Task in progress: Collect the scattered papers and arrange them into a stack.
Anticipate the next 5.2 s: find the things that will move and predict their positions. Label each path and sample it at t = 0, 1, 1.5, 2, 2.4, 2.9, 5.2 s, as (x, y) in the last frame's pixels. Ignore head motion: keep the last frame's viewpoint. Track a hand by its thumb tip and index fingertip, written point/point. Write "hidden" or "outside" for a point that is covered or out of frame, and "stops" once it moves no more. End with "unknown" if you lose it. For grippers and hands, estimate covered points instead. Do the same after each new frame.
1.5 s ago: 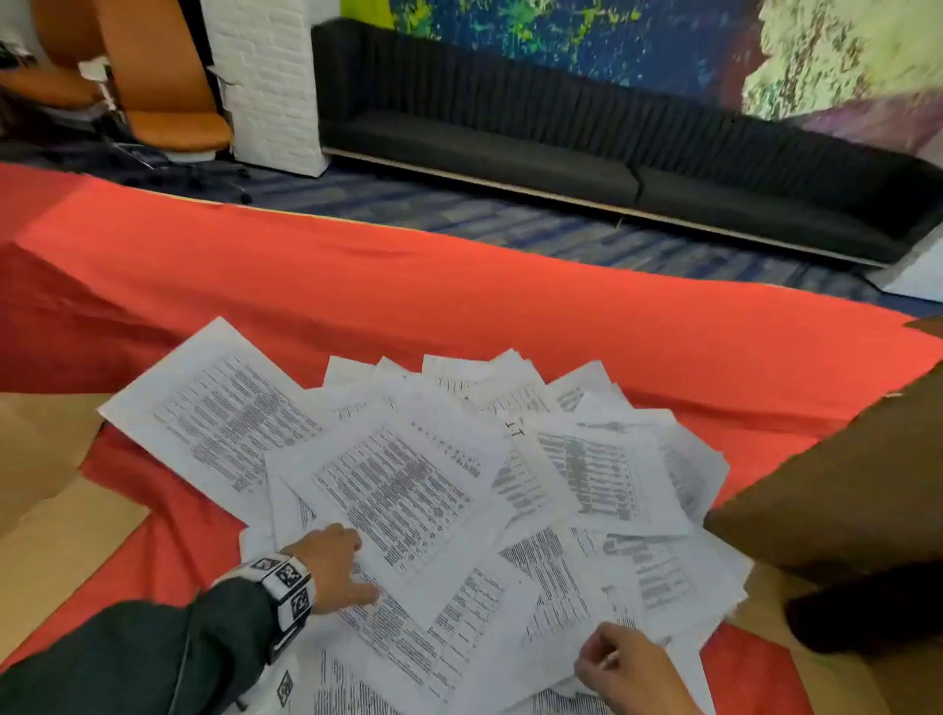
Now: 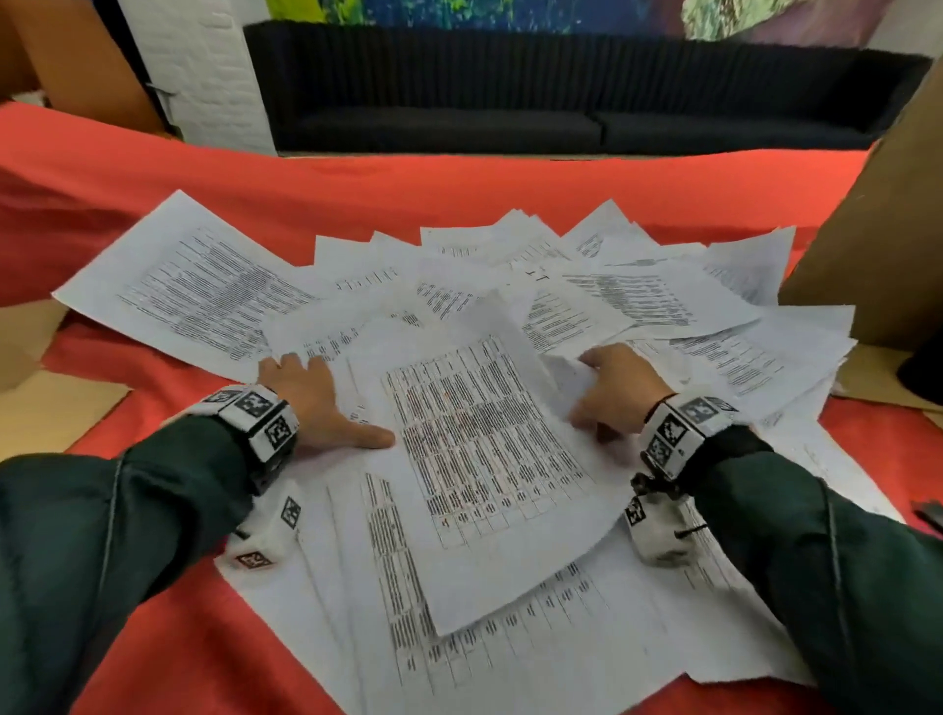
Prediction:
stack of printed papers marked I.T: (479, 442) (551, 471) (548, 483) (504, 393) (411, 411) (417, 428) (512, 446)
left hand: (400, 434)/(316, 381) (381, 407)/(303, 396) (435, 363)/(424, 355) (475, 310)/(445, 332) (375, 390)/(359, 391) (397, 404)/(378, 397) (428, 412)/(426, 419)
right hand: (577, 422)/(571, 391) (596, 396)/(629, 409) (618, 441)/(642, 436) (573, 344)/(578, 334) (624, 431)/(659, 403) (593, 361)/(644, 340) (593, 414)/(592, 401)

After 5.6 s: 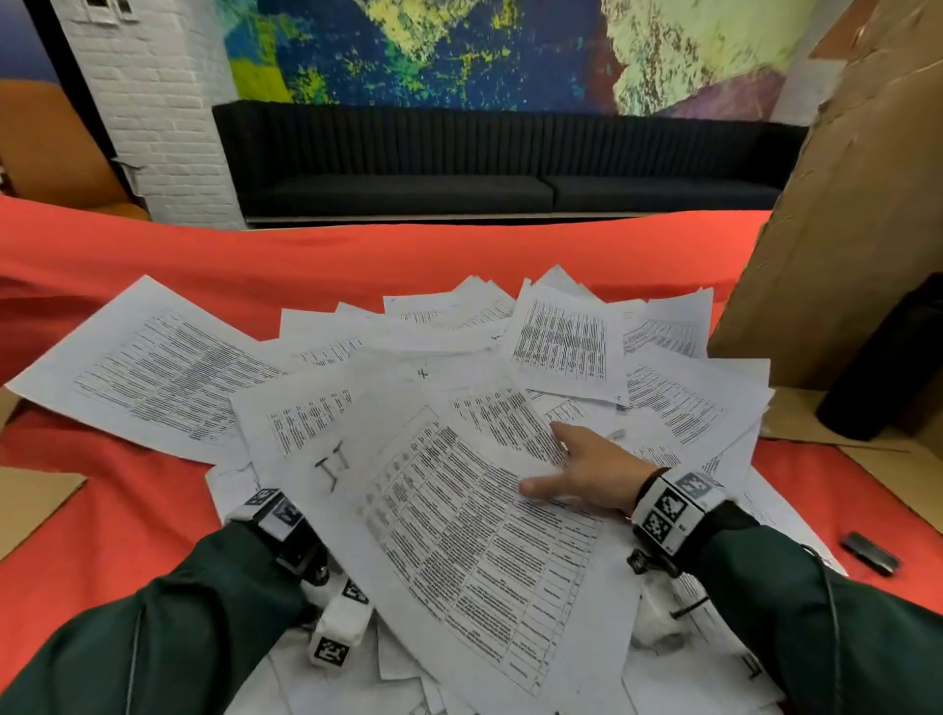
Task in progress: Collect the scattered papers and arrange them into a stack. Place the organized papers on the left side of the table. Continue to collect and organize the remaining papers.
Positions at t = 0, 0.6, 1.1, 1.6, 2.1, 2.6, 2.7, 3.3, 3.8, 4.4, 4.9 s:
stack of printed papers marked I.T: (464, 523) (463, 512) (478, 528) (505, 301) (487, 322) (474, 357) (475, 371) (449, 352) (204, 390) outside outside
stack of printed papers with small IT mark: hidden hidden hidden hidden hidden hidden hidden hidden hidden (326, 448) (319, 415)
right hand: (511, 485)/(531, 455) (503, 519)/(529, 470) (535, 517)/(549, 480) (564, 273)/(571, 249) (585, 290)/(600, 282) (581, 289)/(605, 288) (561, 324)/(570, 315) (528, 354)/(533, 329) (353, 374)/(366, 359) (243, 611)/(244, 509) (296, 485)/(299, 466)

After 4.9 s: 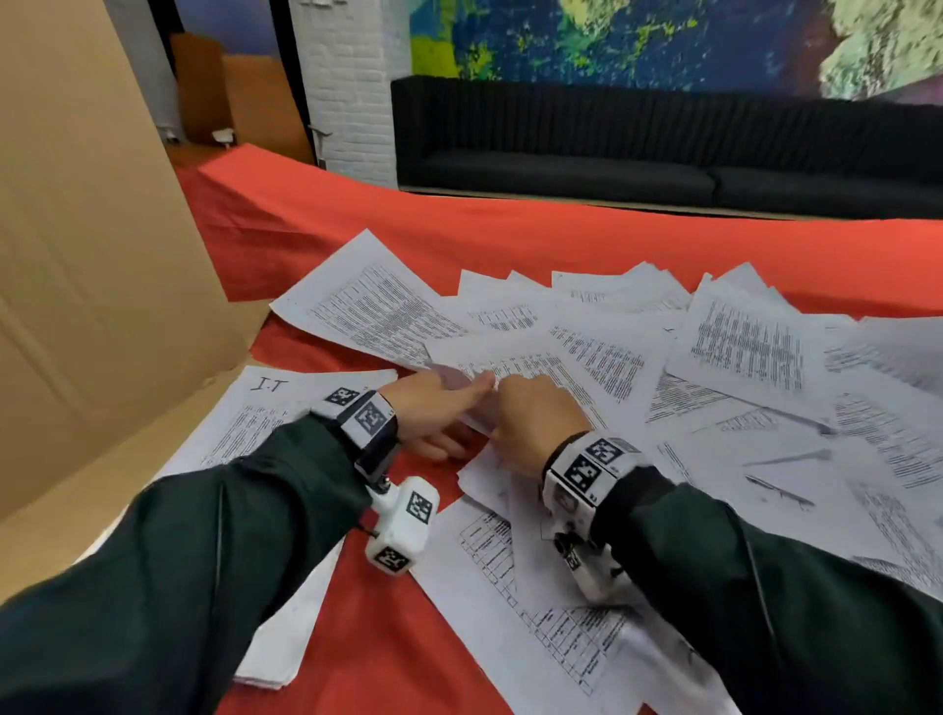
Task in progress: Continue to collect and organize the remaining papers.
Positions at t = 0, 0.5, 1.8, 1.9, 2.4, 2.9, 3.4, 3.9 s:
stack of printed papers with small IT mark: (523, 369) (562, 339) (621, 447) (627, 450) (633, 442) (687, 374) (639, 432) (627, 452)
left hand: (502, 376)/(480, 422) (509, 350)/(508, 340) (496, 424)/(464, 408) (498, 400)/(462, 395) (401, 176)/(391, 173) (560, 387)/(526, 400) (497, 325)/(483, 352) (360, 330)/(360, 322)
right hand: (498, 426)/(498, 411) (597, 391)/(612, 369) (685, 452)/(688, 458) (684, 451)/(687, 452) (686, 443)/(694, 449) (767, 421)/(740, 415) (682, 452)/(675, 441) (682, 458)/(670, 448)

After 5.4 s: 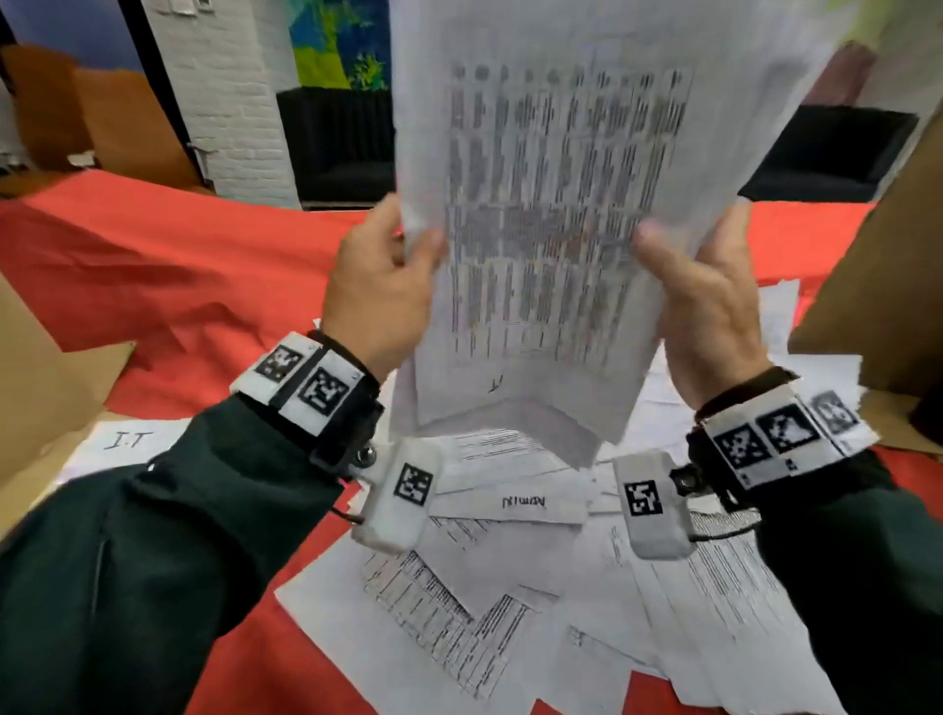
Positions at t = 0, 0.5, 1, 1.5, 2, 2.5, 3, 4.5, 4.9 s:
stack of printed papers with small IT mark: (553, 221) (545, 277) (564, 342) (555, 317) (541, 316) (308, 329) (79, 571) (217, 457) (217, 457)
stack of printed papers with torn corner: hidden hidden hidden hidden hidden (511, 412) (511, 412) (524, 389) (528, 374)
left hand: (444, 235)/(454, 212) (477, 327)/(467, 295) (500, 343)/(483, 315) (494, 286)/(476, 269) (488, 305)/(473, 297) (267, 332)/(255, 336) (55, 556)/(31, 557) (450, 353)/(480, 398) (467, 352)/(481, 387)
right hand: (636, 243)/(664, 206) (615, 348)/(631, 286) (624, 307)/(640, 277) (605, 298)/(617, 255) (584, 311)/(591, 293) (547, 475)/(537, 441) (532, 474)/(521, 441) (570, 463)/(543, 420) (594, 400)/(583, 399)

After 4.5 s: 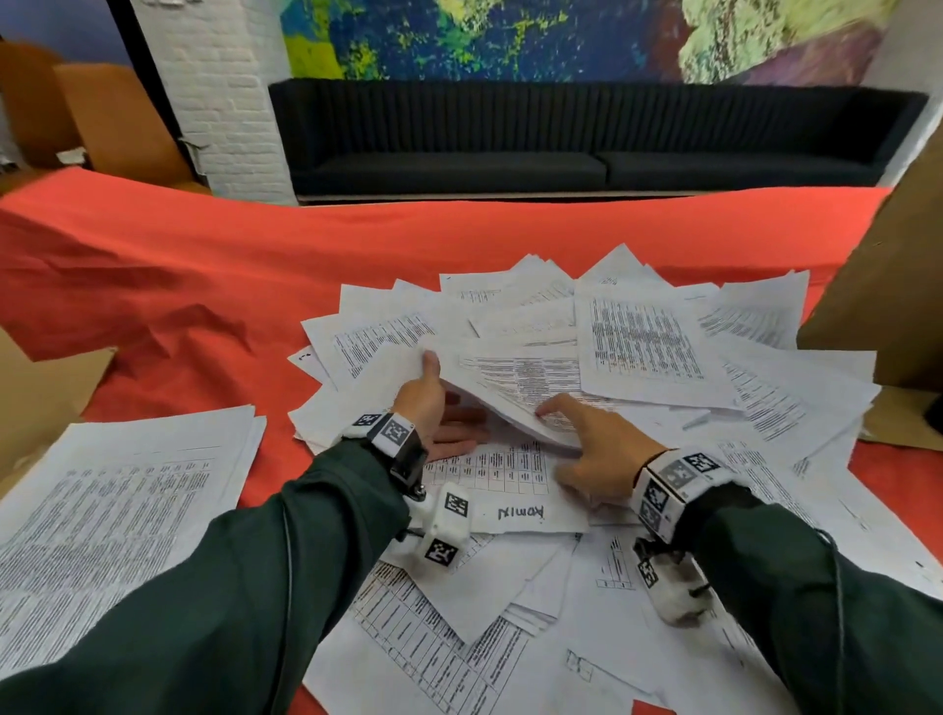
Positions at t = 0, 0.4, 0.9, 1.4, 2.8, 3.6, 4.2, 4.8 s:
stack of printed papers with torn corner: (516, 391) (520, 375) (534, 353) (524, 366) (523, 436) (514, 448) (525, 434) (558, 316)
left hand: (438, 353)/(471, 400) (456, 352)/(472, 388) (481, 406)/(421, 387) (463, 376)/(453, 394) (500, 427)/(429, 381) (467, 411)/(436, 400) (458, 347)/(429, 393) (510, 376)/(495, 344)
right hand: (565, 468)/(537, 422) (590, 400)/(578, 399) (608, 382)/(594, 386) (601, 386)/(570, 370) (557, 455)/(582, 389) (632, 421)/(629, 406) (598, 456)/(559, 443) (624, 359)/(649, 347)

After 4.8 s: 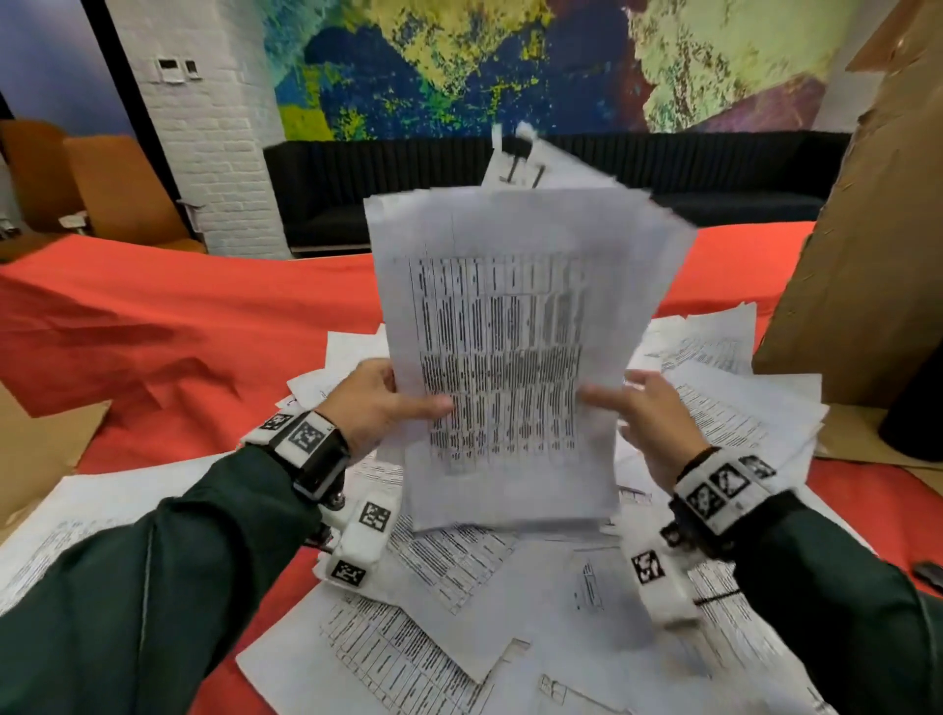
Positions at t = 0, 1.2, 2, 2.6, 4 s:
stack of printed papers with torn corner: (508, 354) (488, 373) (498, 362) (310, 391) (57, 592)
loose printed sheets: hidden hidden hidden (462, 460) (415, 500)
left hand: (463, 409)/(456, 381) (454, 360)/(431, 357) (462, 357)/(440, 372) (268, 382)/(241, 406) (318, 409)/(339, 457)
right hand: (573, 390)/(601, 378) (600, 336)/(608, 323) (589, 365)/(595, 350) (483, 445)/(489, 425) (444, 534)/(458, 502)

